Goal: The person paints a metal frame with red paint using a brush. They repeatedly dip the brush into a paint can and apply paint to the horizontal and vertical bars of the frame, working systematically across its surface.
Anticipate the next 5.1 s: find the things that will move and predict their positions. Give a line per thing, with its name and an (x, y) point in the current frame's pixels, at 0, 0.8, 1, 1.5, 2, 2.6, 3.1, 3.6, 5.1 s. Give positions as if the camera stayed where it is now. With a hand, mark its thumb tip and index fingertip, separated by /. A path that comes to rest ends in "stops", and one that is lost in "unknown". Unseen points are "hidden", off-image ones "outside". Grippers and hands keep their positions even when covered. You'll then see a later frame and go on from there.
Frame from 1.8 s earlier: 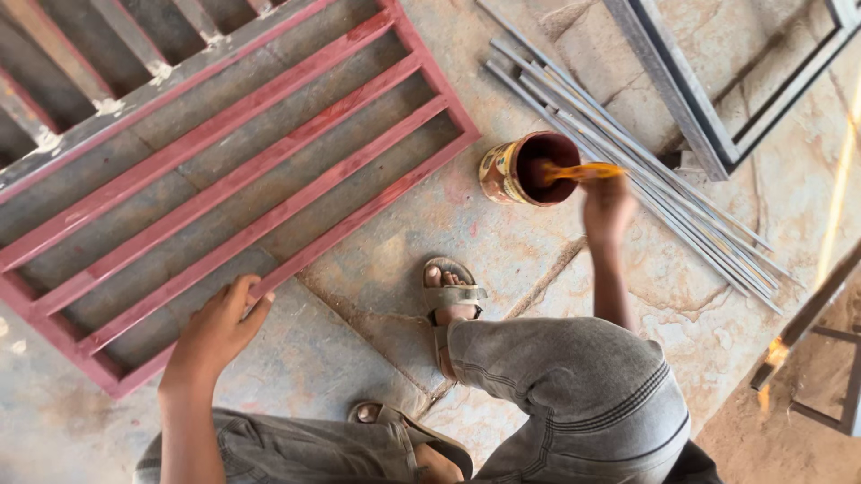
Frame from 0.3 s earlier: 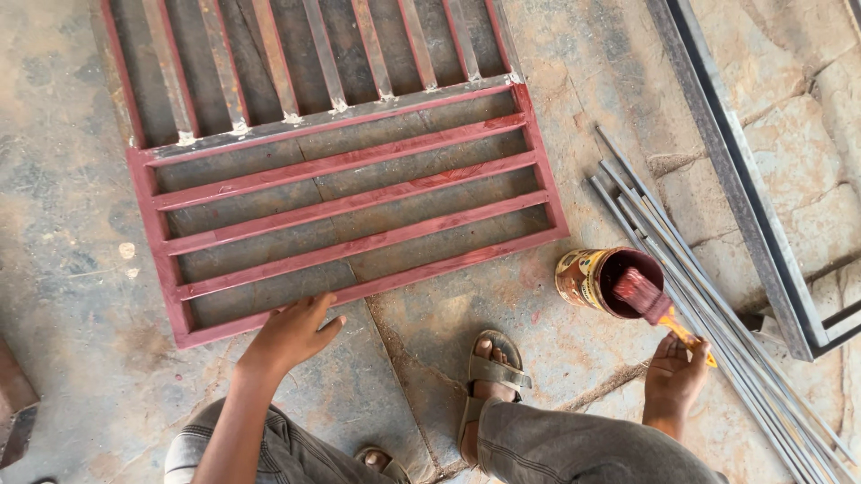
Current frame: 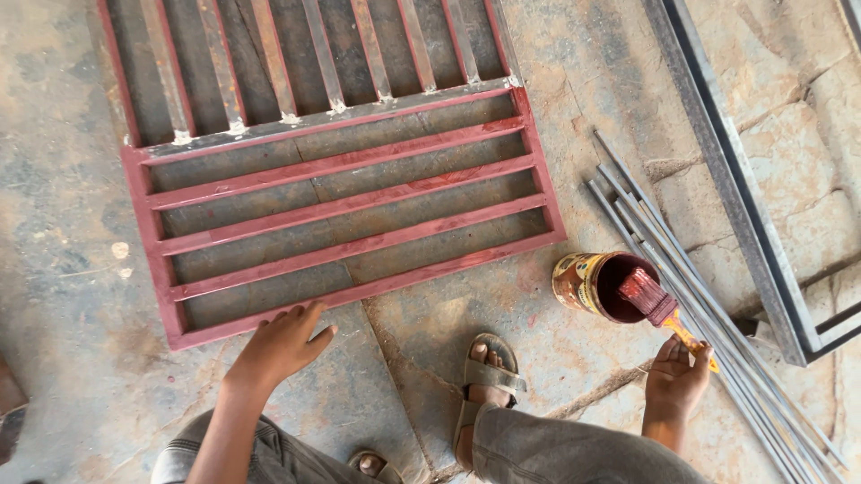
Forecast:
paintbrush with yellow-orange handle: (670, 320) (582, 94) (577, 83) (542, 85) (543, 94) (560, 112) (545, 86) (535, 90) (493, 117)
left hand: (332, 329)/(319, 306) (355, 386)/(357, 347) (239, 357)/(227, 322) (200, 398)/(158, 393) (202, 401)/(145, 397) (213, 404)/(140, 401) (220, 403)/(135, 401) (227, 408)/(127, 401) (226, 406)/(128, 404)
right hand: (716, 347)/(701, 337) (636, 106)/(618, 105) (626, 81)/(618, 83) (547, 95)/(547, 83) (557, 104)/(547, 92) (574, 123)/(564, 111) (557, 103)/(550, 87) (550, 104)/(537, 90) (510, 142)/(497, 124)

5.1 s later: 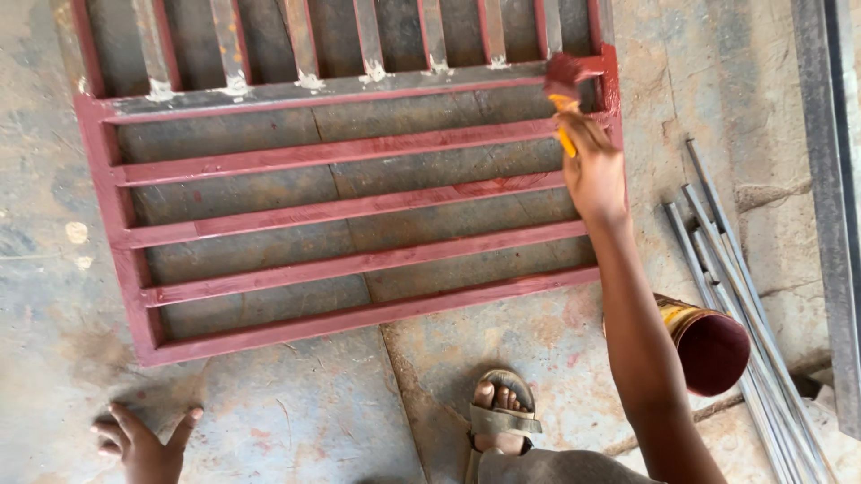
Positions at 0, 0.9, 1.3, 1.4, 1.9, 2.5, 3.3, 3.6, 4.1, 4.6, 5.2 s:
paintbrush with yellow-orange handle: (564, 105) (592, 56) (566, 89) (585, 72) (614, 47) (541, 93) (517, 114) (526, 111) (534, 108) (514, 94) (507, 112)
left hand: (209, 401)/(96, 389) (193, 360)/(139, 327) (107, 389)/(77, 382) (129, 381)/(105, 371) (241, 188)/(209, 153) (290, 317)/(280, 296) (317, 350)/(306, 330) (323, 344)/(310, 324) (317, 346)/(308, 326) (326, 344)/(315, 325) (325, 343)/(316, 326)
right hand: (578, 138)/(568, 114) (610, 76)/(595, 58) (591, 106)/(561, 80) (602, 88)/(589, 63) (644, 10)/(639, 16) (556, 110)/(551, 89) (528, 140)/(520, 122) (539, 153)/(527, 127) (554, 129)/(542, 115) (533, 117)/(532, 98) (520, 132)/(514, 113)

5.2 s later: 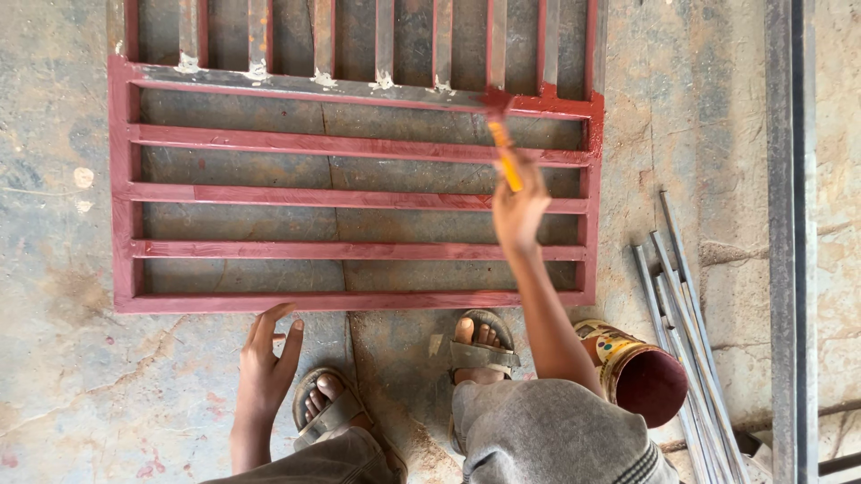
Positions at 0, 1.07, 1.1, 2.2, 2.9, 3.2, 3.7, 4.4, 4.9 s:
paintbrush with yellow-orange handle: (502, 138) (492, 133) (483, 136) (518, 97) (527, 105) (486, 121) (458, 137) (458, 132) (468, 117)
left hand: (296, 324)/(290, 307) (301, 332)/(295, 317) (302, 332)/(296, 317) (305, 337)/(297, 320) (305, 334)/(298, 317) (310, 329)/(301, 313) (315, 335)/(308, 319) (316, 339)/(311, 324) (319, 339)/(314, 326)
right hand: (511, 159)/(508, 141) (496, 162)/(491, 140) (489, 164)/(485, 144) (555, 85)/(549, 90) (526, 114)/(521, 104) (491, 152)/(483, 136) (469, 172)/(455, 158) (466, 161)/(458, 152) (484, 146)/(468, 140)

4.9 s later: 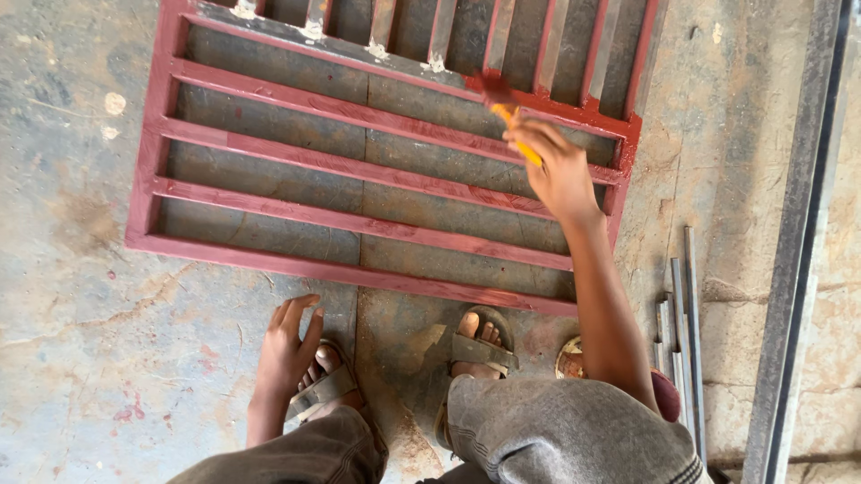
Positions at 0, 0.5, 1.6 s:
paintbrush with yellow-orange handle: (507, 116) (494, 119) (507, 89)
left hand: (318, 311)/(315, 298) (324, 312)/(321, 297) (301, 330)/(301, 318)
right hand: (518, 148)/(504, 139) (516, 146)/(495, 136) (530, 104)/(509, 97)

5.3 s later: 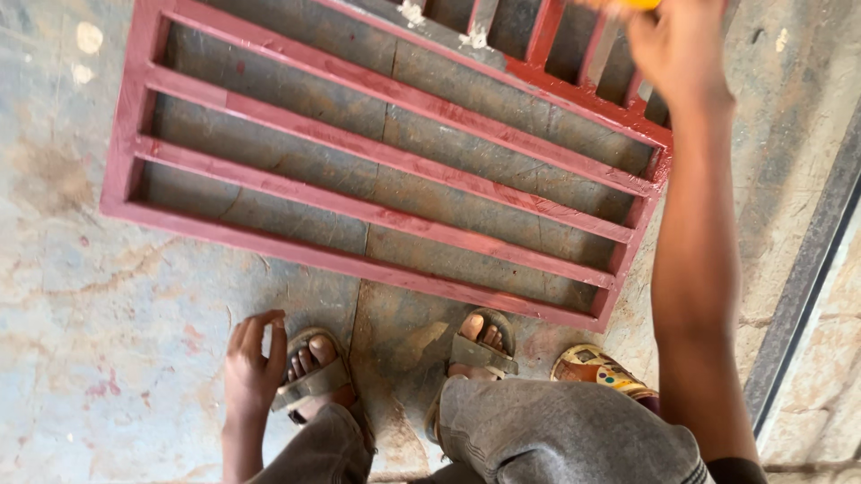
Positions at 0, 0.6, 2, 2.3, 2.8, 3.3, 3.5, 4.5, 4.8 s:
paintbrush with yellow-orange handle: (619, 3) (589, 55) (659, 139) (813, 393) (665, 446) (611, 425) (602, 427) (634, 456) (623, 447)
left hand: (275, 323)/(277, 315) (276, 316)/(279, 307) (284, 306)/(286, 294) (281, 300)/(285, 291) (299, 294)/(302, 287) (303, 299)/(305, 291) stops
right hand: (633, 20)/(636, 9) (600, 73)/(584, 61) (677, 149)/(675, 139) outside (679, 454)/(683, 443) (615, 427)/(617, 419) (604, 427)/(601, 419) outside/(655, 474) outside/(651, 465)

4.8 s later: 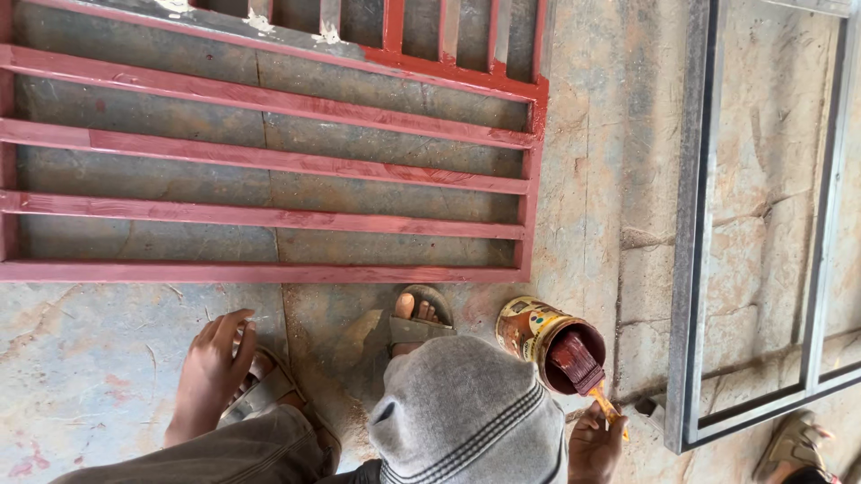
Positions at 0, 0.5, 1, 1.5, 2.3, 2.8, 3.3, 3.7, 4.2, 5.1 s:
paintbrush with yellow-orange handle: (593, 390) (597, 389) (602, 395) (675, 375) (333, 15) (361, 38) (459, 58) (393, 88) (399, 109) (366, 59)
left hand: (248, 327)/(249, 316) (248, 325)/(249, 313) (244, 324)/(245, 316) (239, 317)/(238, 305) (251, 349)/(250, 343) (230, 355)/(227, 348) (236, 341)/(235, 334) (231, 350)/(228, 341) (236, 345)/(235, 338) (229, 369)/(226, 361)
right hand: (637, 414)/(620, 398) (632, 417)/(611, 398) (633, 412)/(613, 403) (689, 397)/(672, 375) (376, 1)/(365, 3) (398, 26)/(387, 28) (485, 48)/(476, 44) (405, 123)/(396, 101) (412, 143)/(403, 123) (395, 95)/(376, 78)

